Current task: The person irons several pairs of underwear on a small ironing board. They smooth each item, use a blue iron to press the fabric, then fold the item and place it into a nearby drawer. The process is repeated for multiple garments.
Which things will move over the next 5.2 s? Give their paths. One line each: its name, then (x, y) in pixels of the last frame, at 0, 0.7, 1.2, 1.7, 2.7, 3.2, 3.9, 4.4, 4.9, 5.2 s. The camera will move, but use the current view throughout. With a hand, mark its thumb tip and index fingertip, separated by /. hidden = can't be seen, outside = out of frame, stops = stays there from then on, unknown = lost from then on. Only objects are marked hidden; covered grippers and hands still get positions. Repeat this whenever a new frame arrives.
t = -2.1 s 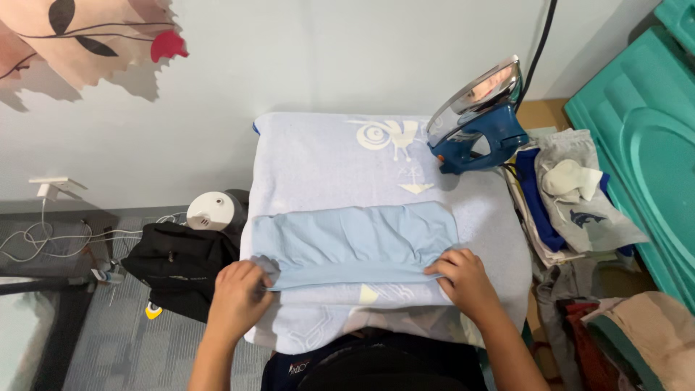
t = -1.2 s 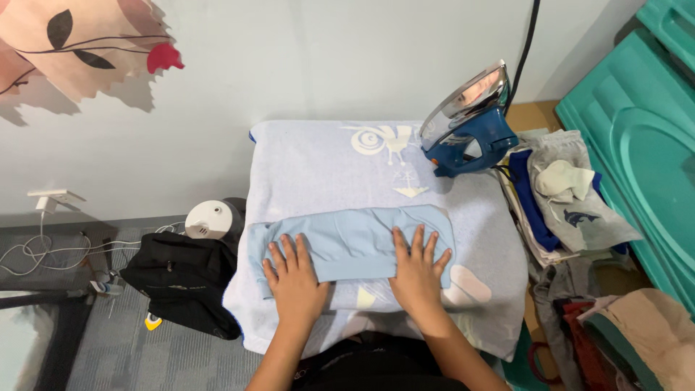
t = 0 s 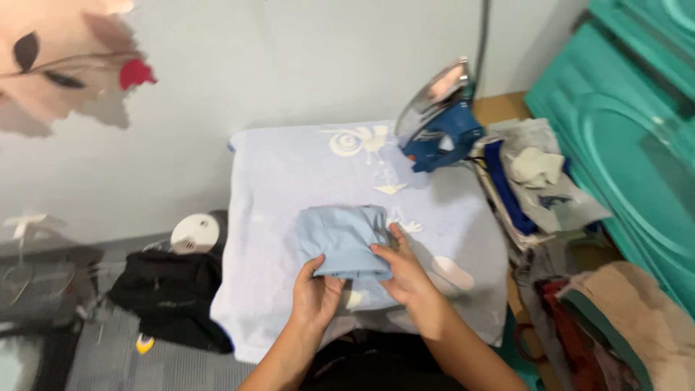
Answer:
light blue garment: (343, 241) (638, 263) (674, 293) stops
pink underwear: hidden outside outside outside outside (680, 240) (338, 260) (340, 263) (342, 252) (361, 256)
left hand: (320, 256)/(333, 244) (549, 234)/(560, 182) (530, 257)/(538, 236) (501, 239)/(508, 215) (558, 192)/(585, 167) (457, 191)/(468, 184) (312, 183)/(326, 178) (320, 194)/(332, 192) (333, 186)/(343, 183) (350, 210)/(358, 198)
right hand: (377, 248)/(390, 226) (613, 309)/(641, 279) outside outside (560, 258)/(589, 239) outside (528, 182)/(527, 137) (465, 212)/(456, 200) (604, 263)/(611, 264) (618, 281)/(615, 278)

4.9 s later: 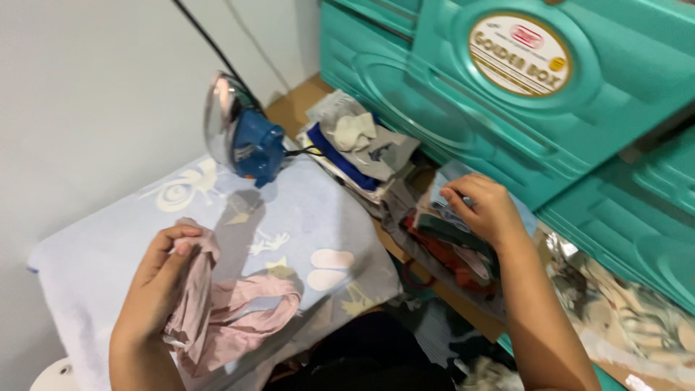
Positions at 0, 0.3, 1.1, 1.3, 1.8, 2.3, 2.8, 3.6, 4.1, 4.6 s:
pink underwear: (223, 304) (232, 302) (193, 277) (184, 262) (162, 254) (196, 234) (184, 243) (184, 267) (230, 305) (196, 266)
left hand: (187, 245)/(199, 236) (209, 262)/(214, 245) (143, 301)/(141, 277) (95, 299)/(91, 305) outside (35, 317)/(18, 305) outside/(9, 321) outside outside (21, 363)/(19, 354)
right hand: (441, 191)/(446, 188) (447, 204)/(447, 201) (237, 186)/(231, 179) (234, 141)/(240, 132) (272, 139)/(263, 130) (313, 124)/(308, 125) (299, 156)/(288, 154) (310, 165)/(301, 161) (396, 140)/(376, 164) (319, 166)/(322, 157)

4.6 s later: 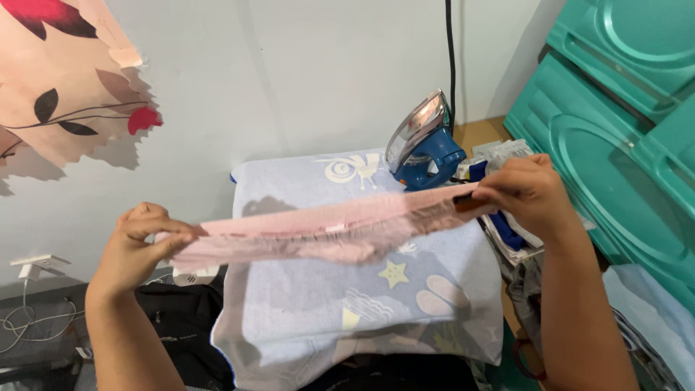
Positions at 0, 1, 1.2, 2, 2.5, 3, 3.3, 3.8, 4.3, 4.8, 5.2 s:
pink underwear: (337, 231) (344, 230) (341, 230) (343, 266) (358, 226) (345, 200) (316, 247) (334, 261) (340, 265) (341, 254) (338, 260)
left hand: (194, 239)/(195, 232) (210, 199)/(206, 213) (210, 201)/(203, 214) (311, 212)/(306, 215) (243, 204)/(223, 214) (153, 207)/(146, 221) (60, 231)/(91, 242) (227, 224)/(223, 222) (270, 239)/(261, 227) (340, 304)/(337, 282) (327, 333)/(328, 320)
right hand: (476, 195)/(483, 188) (448, 175)/(455, 181) (453, 172)/(459, 177) (350, 240)/(351, 228) (466, 154)/(468, 153) (497, 142)/(518, 137) (491, 176)/(508, 173) (419, 193)/(424, 185) (427, 204)/(428, 197) (366, 305)/(378, 302) (366, 334)/(368, 325)

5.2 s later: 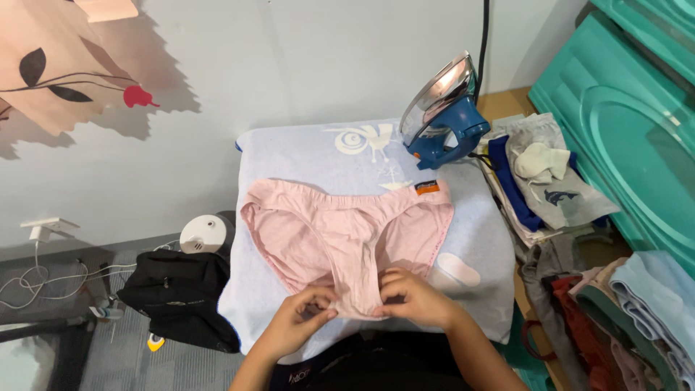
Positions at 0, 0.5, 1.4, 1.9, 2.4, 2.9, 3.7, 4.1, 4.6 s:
pink underwear: (350, 241) (349, 247) (353, 253) (349, 245) (349, 252) (348, 251) (342, 247) (338, 248) (337, 252)
blue clothes iron: (444, 119) (444, 119) (444, 119) (444, 119) (444, 119) (444, 119) (403, 118) (348, 226) (299, 213)
left hand: (335, 314)/(337, 301) (336, 329)/(340, 318) (329, 301)/(332, 293) (397, 274)/(387, 238) (361, 265)/(348, 224) (289, 222)/(261, 197) (261, 206)/(250, 201) (252, 195)/(247, 187) (251, 195)/(242, 186)
right hand: (375, 317)/(378, 308) (403, 261)/(403, 251) (443, 219)/(460, 193) (412, 217)/(433, 189) (412, 216)/(417, 198) (370, 242)/(369, 213) (422, 116)/(433, 111) (345, 236)/(361, 204) (280, 209)/(302, 188)

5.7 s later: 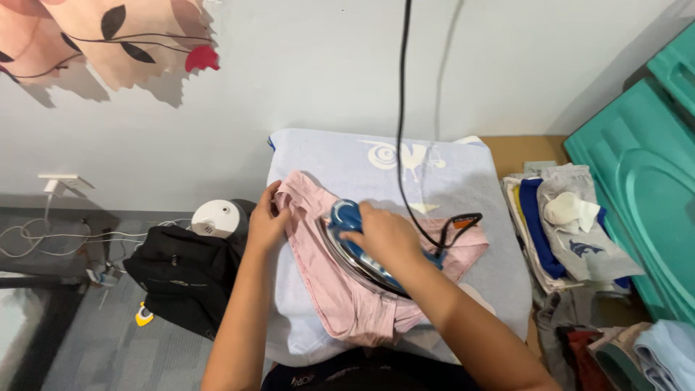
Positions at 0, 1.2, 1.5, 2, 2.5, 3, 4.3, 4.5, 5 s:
blue clothes iron: (376, 248) (338, 228) (337, 230) (379, 267) (331, 240) (368, 275) (362, 272) (345, 259) (344, 259)
left hand: (289, 205)/(279, 183) (269, 203)/(265, 196) (291, 249)/(280, 234) (305, 260)/(282, 232) (280, 253)/(266, 239) (284, 215)/(280, 218) (239, 222)/(247, 214) (240, 220)/(249, 214) (274, 215)/(274, 211)
right hand: (340, 238)/(365, 219) (303, 214)/(327, 199) (304, 215)/(327, 199) (352, 252)/(372, 233) (297, 224)/(312, 187) (340, 257)/(352, 221) (331, 253)/(347, 215) (311, 240)/(326, 204) (311, 234)/(329, 198)

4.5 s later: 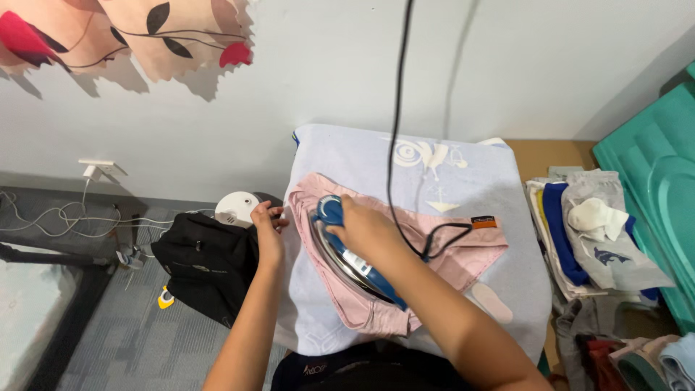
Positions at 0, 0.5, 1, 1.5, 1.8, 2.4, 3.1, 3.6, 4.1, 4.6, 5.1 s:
blue clothes iron: (362, 251) (361, 251) (362, 260) (344, 238) (366, 268) (338, 237) (433, 295) (505, 305) (520, 315) (526, 316) (511, 302)
left hand: (261, 208)/(269, 203) (294, 205)/(293, 200) (285, 193)/(285, 196) (267, 201)/(272, 196) (267, 201)/(274, 197) (262, 200)/(277, 198) (350, 307)/(338, 266) (370, 297)/(373, 279) (426, 270)/(424, 241) (404, 235)/(400, 206) (402, 220)/(382, 206)
right hand: (330, 230)/(346, 195) (330, 224)/(349, 190) (333, 238)/(351, 203) (311, 215)/(328, 186) (341, 248)/(357, 214) (307, 214)/(326, 183) (407, 284)/(412, 241) (500, 295)/(502, 249) (507, 309)/(523, 266) (505, 297)/(531, 268) (487, 282)/(517, 260)

